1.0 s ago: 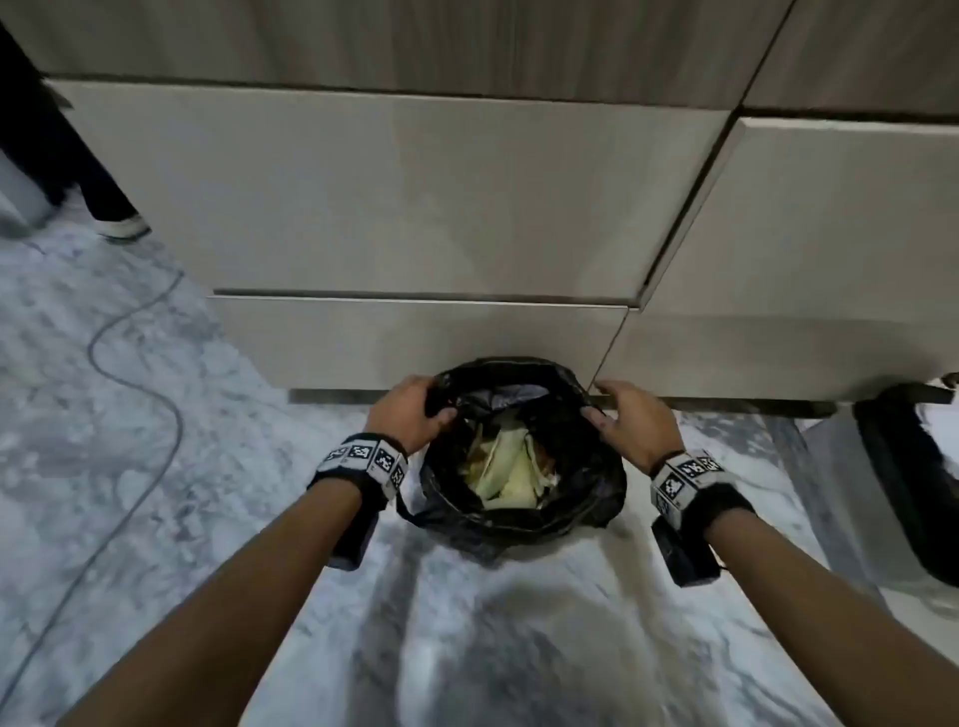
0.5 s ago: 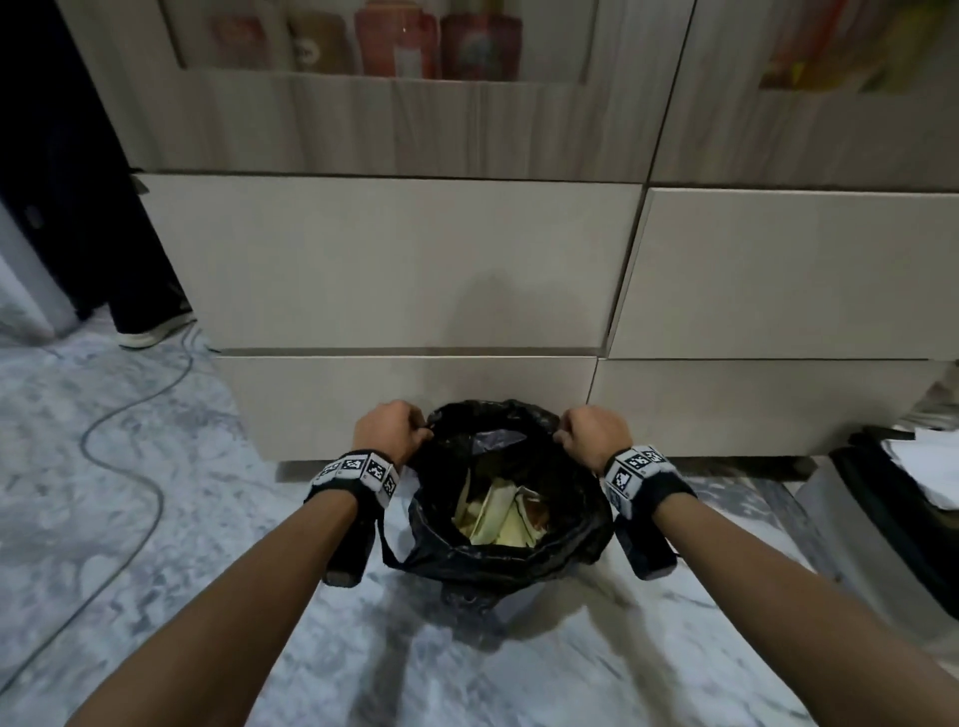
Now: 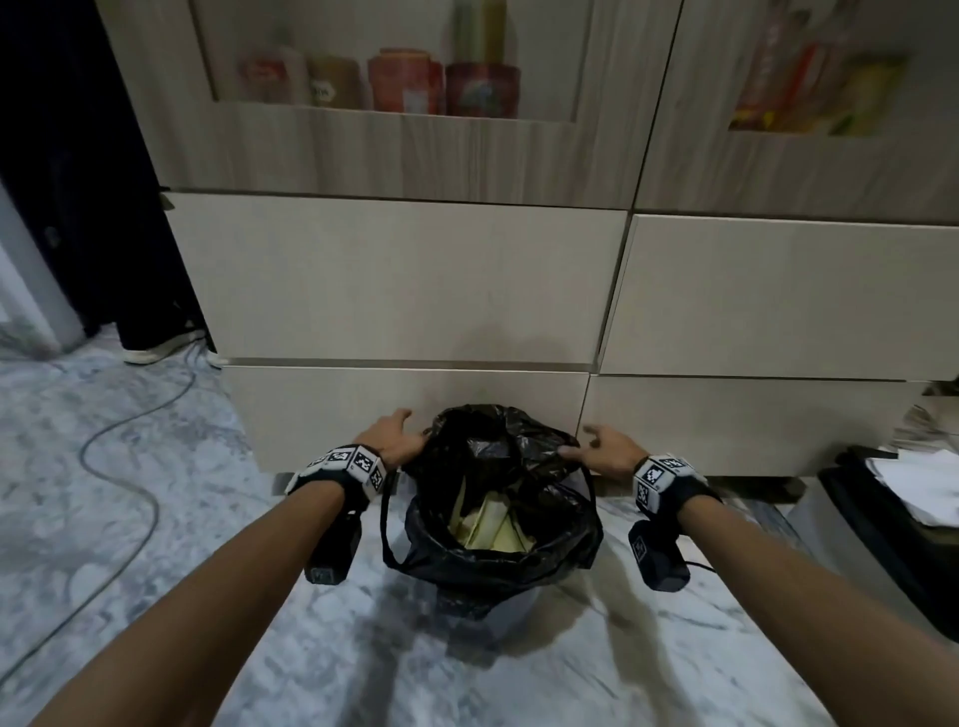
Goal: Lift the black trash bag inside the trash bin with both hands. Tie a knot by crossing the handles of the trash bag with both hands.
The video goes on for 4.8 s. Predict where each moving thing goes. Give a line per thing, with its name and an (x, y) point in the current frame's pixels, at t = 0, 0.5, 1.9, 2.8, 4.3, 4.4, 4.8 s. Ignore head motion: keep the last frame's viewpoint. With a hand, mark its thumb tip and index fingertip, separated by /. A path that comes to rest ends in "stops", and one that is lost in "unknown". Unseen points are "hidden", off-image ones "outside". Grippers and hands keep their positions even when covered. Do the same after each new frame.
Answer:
black plastic trash bag: (498, 507) (497, 509) (505, 471) (507, 471) (491, 489) stops
left hand: (433, 443)/(411, 416) (402, 482)/(394, 484) (462, 300)/(466, 269) (469, 293)/(471, 305) (375, 356)/(407, 346) (394, 354)/(416, 339) (451, 336)/(444, 343)
right hand: (555, 454)/(578, 435) (578, 472)/(594, 469) (569, 311)/(571, 322) (543, 304)/(537, 319) (622, 355)/(588, 345) (616, 352)/(588, 334) (572, 335)/(584, 350)

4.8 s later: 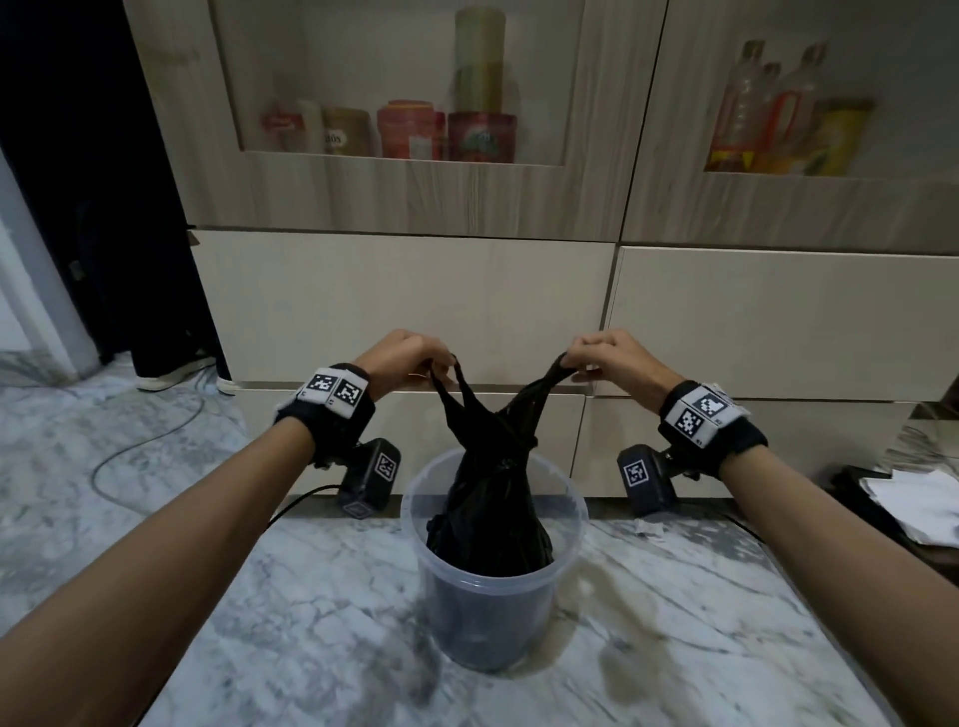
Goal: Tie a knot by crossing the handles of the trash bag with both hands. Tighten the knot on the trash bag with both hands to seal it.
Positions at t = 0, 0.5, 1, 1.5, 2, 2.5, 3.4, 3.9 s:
left hand: (450, 361)/(443, 368) (449, 360)/(471, 365) (489, 361)/(504, 354) (483, 379)/(494, 371) (469, 398)/(465, 405) (423, 417)/(431, 426) (428, 399)/(430, 405) (424, 423)/(433, 410)
right hand: (562, 360)/(573, 374) (569, 359)/(539, 357) (491, 389)/(483, 375) (509, 403)/(501, 378) (552, 407)/(561, 411) (575, 438)/(586, 444) (569, 401)/(568, 409) (560, 427)/(545, 411)

